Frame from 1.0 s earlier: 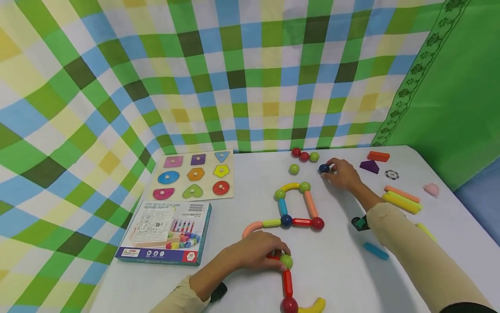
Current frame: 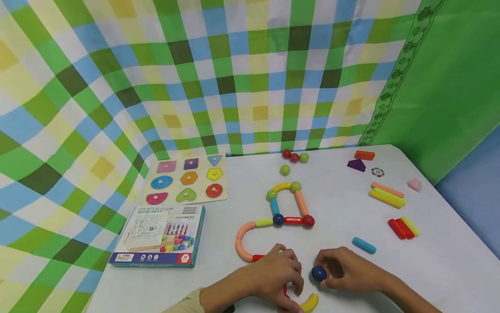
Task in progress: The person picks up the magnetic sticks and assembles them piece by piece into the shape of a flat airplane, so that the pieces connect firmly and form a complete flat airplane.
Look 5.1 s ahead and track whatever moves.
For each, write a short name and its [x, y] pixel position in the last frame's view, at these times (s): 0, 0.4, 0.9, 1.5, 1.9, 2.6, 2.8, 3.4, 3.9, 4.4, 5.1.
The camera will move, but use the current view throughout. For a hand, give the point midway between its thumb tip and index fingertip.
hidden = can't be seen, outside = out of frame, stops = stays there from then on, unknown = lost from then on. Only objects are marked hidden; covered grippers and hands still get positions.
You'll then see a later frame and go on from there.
dark blue magnetic ball: [319, 273] [319, 281] [317, 283] stops
short light blue magnetic stick: [364, 245] [364, 245] [364, 245] [364, 245] [360, 240] [311, 247] [299, 252] [295, 253] [295, 257] stops
left hand: [304, 306] [300, 309] [299, 308] [282, 259] stops
right hand: [322, 277] [323, 284] [321, 285] [322, 277] [352, 243] [314, 252] [301, 256] [293, 259] [295, 262] [329, 231] [314, 158]

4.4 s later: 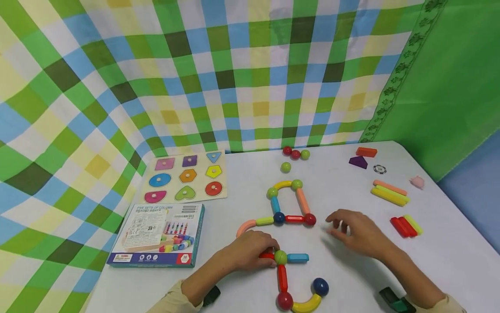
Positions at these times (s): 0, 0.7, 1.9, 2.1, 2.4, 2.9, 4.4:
green magnetic ball: [305, 155] [305, 155] [321, 245] [317, 255] [315, 256] stops
long yellow magnetic stick: [388, 197] [388, 197] [388, 197] [388, 197] [388, 197] [388, 197] [335, 244]
left hand: [281, 260] [281, 261] [288, 262] [287, 261] [287, 260] [288, 262] [302, 263]
right hand: [331, 230] [316, 156] [321, 246] [319, 256] [316, 258] [367, 212] [339, 247]

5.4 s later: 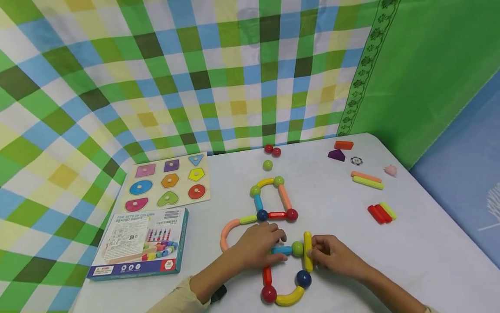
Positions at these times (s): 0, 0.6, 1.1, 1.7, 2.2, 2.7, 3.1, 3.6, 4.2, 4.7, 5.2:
dark blue magnetic ball: [304, 278] [304, 278] [304, 278] [304, 278] [303, 278] [304, 287] [306, 296] [307, 299] [301, 308] stops
green magnetic ball: [298, 249] [298, 247] [296, 241] [294, 238] [293, 238] [293, 238] [293, 238] [293, 238] [298, 249] stops
long yellow magnetic stick: [309, 251] [309, 252] [316, 262] [312, 260] [311, 257] [302, 259] [300, 264] [300, 268] [299, 277] stops
curved yellow magnetic stick: [291, 298] [291, 298] [291, 298] [291, 298] [295, 295] [294, 302] [290, 308] [274, 311] stops
left hand: [290, 253] [290, 253] [289, 249] [288, 251] [298, 304] [297, 309] outside [290, 271] [278, 257] stops
right hand: [311, 254] [312, 254] [317, 262] [314, 260] [313, 257] [305, 261] [304, 266] [303, 269] [305, 281] [300, 253] [295, 257]

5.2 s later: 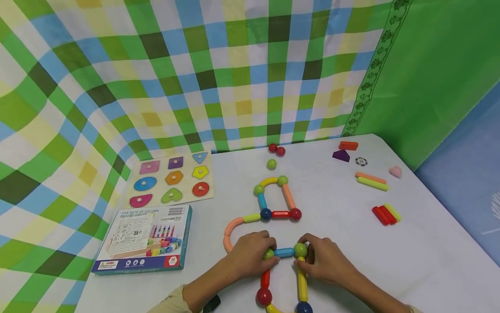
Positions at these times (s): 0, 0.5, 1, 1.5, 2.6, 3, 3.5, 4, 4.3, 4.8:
long lime green magnetic stick: [373, 183] [373, 183] [366, 182] [365, 182] [312, 224] stops
right hand: [299, 257] [299, 255] [373, 183] [375, 185] [317, 227] stops

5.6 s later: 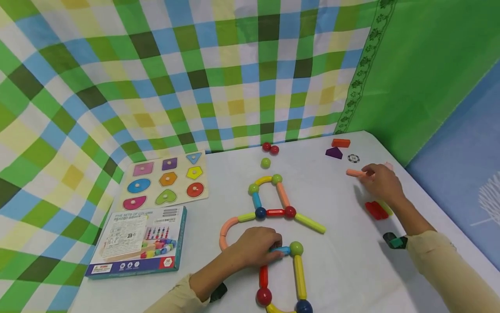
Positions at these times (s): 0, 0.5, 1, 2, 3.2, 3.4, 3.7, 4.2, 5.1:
short light blue magnetic stick: [284, 250] [284, 250] [281, 256] [281, 260] [275, 262] stops
green magnetic ball: [296, 249] [296, 249] [295, 255] [295, 259] stops
long peach magnetic stick: [357, 173] [349, 178] [314, 245] [313, 254] stops
short red magnetic stick: [373, 210] [373, 210] [373, 210] hidden [360, 213] [359, 213] [360, 213] [355, 211] hidden
left hand: [285, 254] [284, 255] [284, 260] [283, 263] [282, 229] [278, 217] [273, 215] [270, 214] [260, 213]
right hand: [363, 177] [357, 184] [324, 246] [367, 211] [366, 220] [365, 220] [365, 220] [359, 213] [272, 165]

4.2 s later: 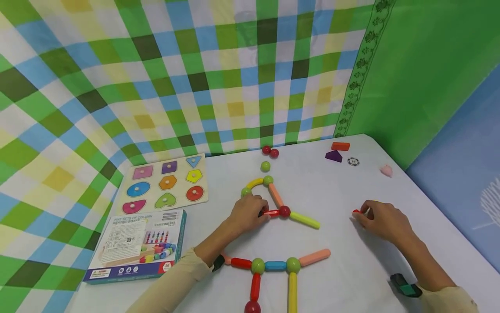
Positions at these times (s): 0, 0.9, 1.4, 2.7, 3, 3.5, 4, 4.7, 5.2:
long lime green magnetic stick: [305, 220] [305, 220] [305, 220] [305, 220] [305, 220] [305, 220] [305, 220] [317, 230] [324, 233]
green magnetic ball: [265, 166] [265, 166] [252, 167] [326, 209] [334, 236] [331, 237] [332, 239] [332, 235] [331, 235]
left hand: [271, 216] [260, 215] [263, 219] [263, 225] [264, 223] [264, 220] [298, 225] [309, 229] [319, 241]
right hand: [360, 215] [271, 167] [260, 166] [326, 212] [333, 236] stops

